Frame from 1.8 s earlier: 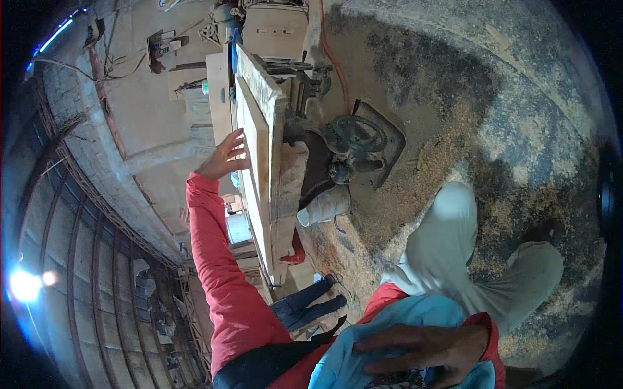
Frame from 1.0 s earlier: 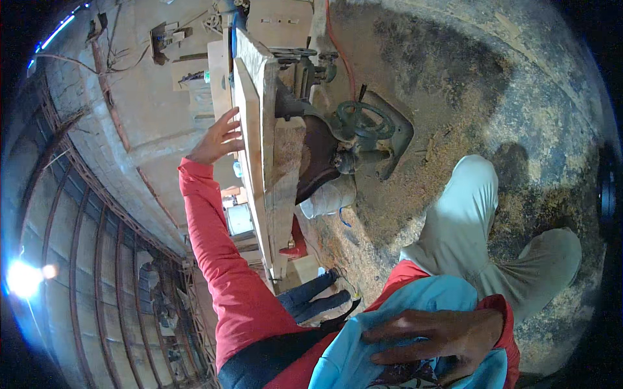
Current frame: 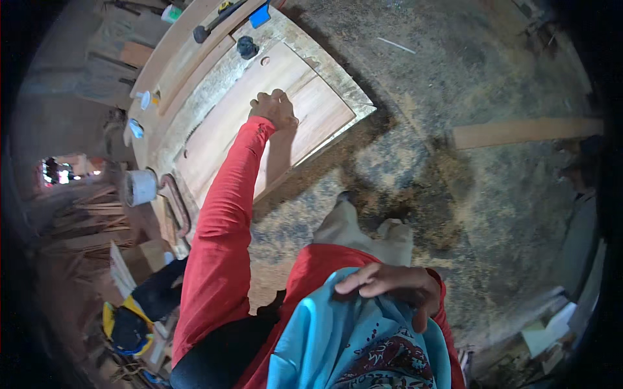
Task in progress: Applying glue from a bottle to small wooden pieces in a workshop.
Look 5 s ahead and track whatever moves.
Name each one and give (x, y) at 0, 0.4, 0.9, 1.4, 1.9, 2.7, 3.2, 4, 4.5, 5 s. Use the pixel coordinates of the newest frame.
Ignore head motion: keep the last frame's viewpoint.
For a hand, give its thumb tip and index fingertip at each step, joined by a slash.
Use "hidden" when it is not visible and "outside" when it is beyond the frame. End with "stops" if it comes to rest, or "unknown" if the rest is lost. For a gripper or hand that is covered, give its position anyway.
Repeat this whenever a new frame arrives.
large wooden panel with two round holes: (261, 126) (256, 130) (258, 131) (259, 131) (259, 132) (263, 140) stops
left hand: (292, 124)/(279, 96) (309, 135)/(290, 101) (309, 142)/(287, 100) (310, 144)/(288, 102) (313, 142)/(290, 101) (278, 170)/(242, 146) (262, 172)/(235, 145) (261, 176)/(233, 151) (261, 179)/(231, 149) (261, 182)/(236, 148)
right hand: (432, 331)/(364, 292) (365, 235)/(353, 208) (358, 123)/(377, 91) (353, 125)/(369, 95) (349, 107)/(354, 67) (351, 102)/(311, 69) (337, 103)/(313, 72) (344, 103)/(315, 74) (343, 105)/(314, 74) (343, 108)/(322, 82)

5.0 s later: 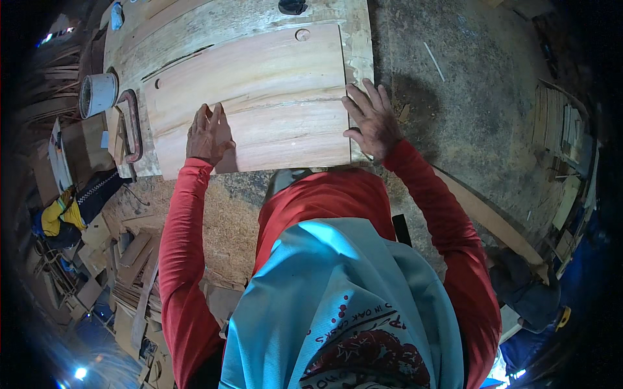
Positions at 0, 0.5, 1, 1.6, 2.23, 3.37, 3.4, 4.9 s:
left hand: (228, 146)/(217, 103) (233, 143)/(214, 108) (229, 144)/(215, 108) (230, 145)/(217, 109) (237, 167)/(221, 148) (188, 218)/(190, 218) (185, 218)/(187, 218) (127, 180)/(127, 173)
right hand: (347, 135)/(346, 100) (348, 136)/(345, 102) (345, 130)/(359, 96) (344, 128)/(353, 95) (328, 137)/(328, 107) (193, 143)/(183, 119) (190, 145)/(181, 120) (204, 192)/(205, 193)

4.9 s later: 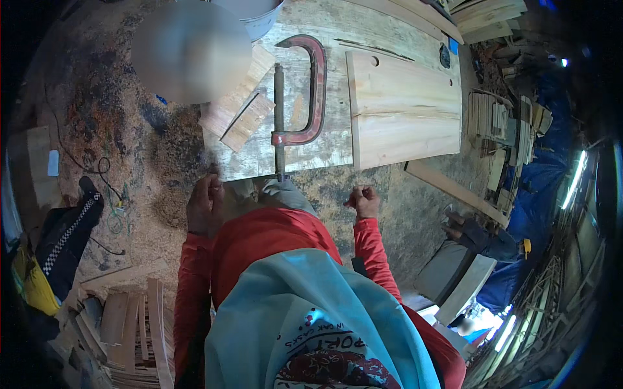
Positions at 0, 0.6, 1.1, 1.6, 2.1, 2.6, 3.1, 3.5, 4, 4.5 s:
left hand: (219, 189)/(215, 176) (216, 180)/(214, 175) (211, 179)/(209, 174) (214, 178)/(209, 170) (211, 188)/(210, 178) (179, 164)/(173, 168) (219, 159)/(216, 156) (255, 125)/(260, 116) (257, 123)/(253, 118) (211, 121)/(209, 119)
right hand: (354, 188)/(356, 189) (360, 170)/(353, 170) (335, 167)/(332, 163) (159, 279)/(130, 275) (171, 299)/(145, 300) (222, 276)/(204, 275) (316, 207)/(316, 203) (313, 196)/(312, 195) (326, 190)/(328, 187) (303, 188)/(308, 188)

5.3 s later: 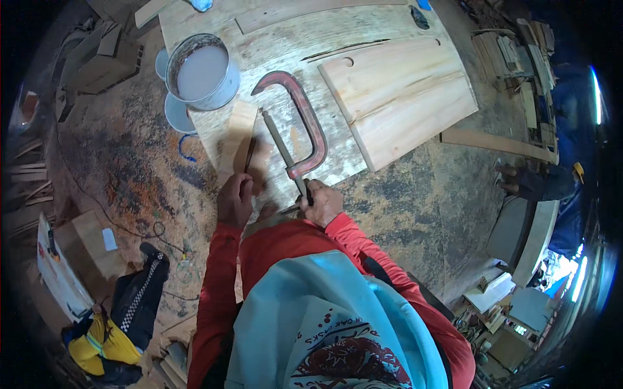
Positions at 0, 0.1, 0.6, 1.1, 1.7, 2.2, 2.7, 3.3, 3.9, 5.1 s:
red C-clamp: (309, 119) (309, 119) (309, 106) (295, 105) (301, 99) (303, 27) (272, 14) stops
blue and white glue bottle: (201, 4) (201, 4) (201, 4) (201, 4) (201, 4) (201, 4) (201, 4) (201, 4) (201, 4) (269, 56)
left hand: (251, 181)/(249, 178) (252, 182)/(251, 180) (266, 178)/(264, 176) (278, 157)/(283, 163) (294, 157)/(284, 151) (268, 177)/(254, 161) (275, 203)/(271, 196) (264, 195)/(261, 190) (219, 187)/(224, 179) (235, 222)/(238, 211)
right hand: (306, 199)/(309, 190) (308, 197)/(311, 189) (317, 188)/(317, 177) (326, 151)/(331, 155) (303, 119)/(309, 118) (298, 46)/(306, 48) (271, 29)/(283, 27) (272, 20)/(288, 15) (252, 38)/(251, 23) (272, 89)/(261, 61)

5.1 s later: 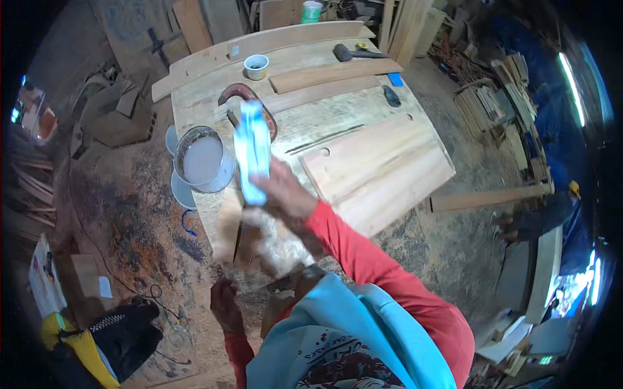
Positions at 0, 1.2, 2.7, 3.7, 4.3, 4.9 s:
blue and white glue bottle: (252, 153) (322, 311) (355, 260) (326, 250) (322, 236) (317, 244)
left hand: (224, 289)/(227, 280) (319, 314)/(317, 309) (265, 219)/(274, 208) (263, 234)/(274, 226) (275, 243)/(283, 225) (275, 255)/(280, 240)
right hand: (252, 182)/(247, 156) (332, 317)/(317, 308) (350, 266)/(349, 256) (329, 256)/(330, 243) (330, 242)/(327, 229) (326, 247)/(323, 235)

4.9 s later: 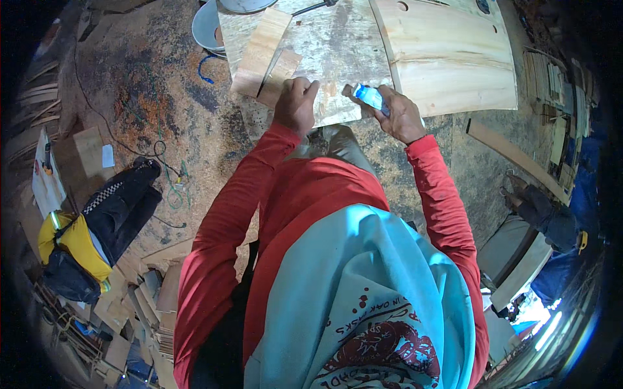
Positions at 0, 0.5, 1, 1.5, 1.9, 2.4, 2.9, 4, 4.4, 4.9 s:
blue and white glue bottle: (371, 98) (364, 96) (364, 89) (358, 89) (360, 90) (362, 85) (370, 78) (366, 72) (336, 56) (301, 100)
longer small wooden piece: (261, 52) (261, 52) (261, 52) (261, 52) (261, 52) (261, 52) (264, 40) (305, 65) (296, 73) (296, 68)
left hand: (311, 100)/(322, 83) (304, 120)/(313, 106) (306, 121)/(315, 106) (305, 121)/(315, 106) (319, 118)/(324, 112) (263, 127)/(262, 123) (271, 60)/(254, 50) (303, 93)/(291, 72) (276, 96)/(262, 82) (291, 122)/(278, 110)
right hand: (376, 107)/(378, 91) (362, 104)/(366, 87) (369, 97)/(371, 84) (365, 95)/(365, 82) (368, 97)/(368, 84) (367, 94)/(370, 81) (372, 87)/(377, 77) (377, 80)/(377, 68) (346, 59)/(341, 47) (322, 76)/(301, 80)

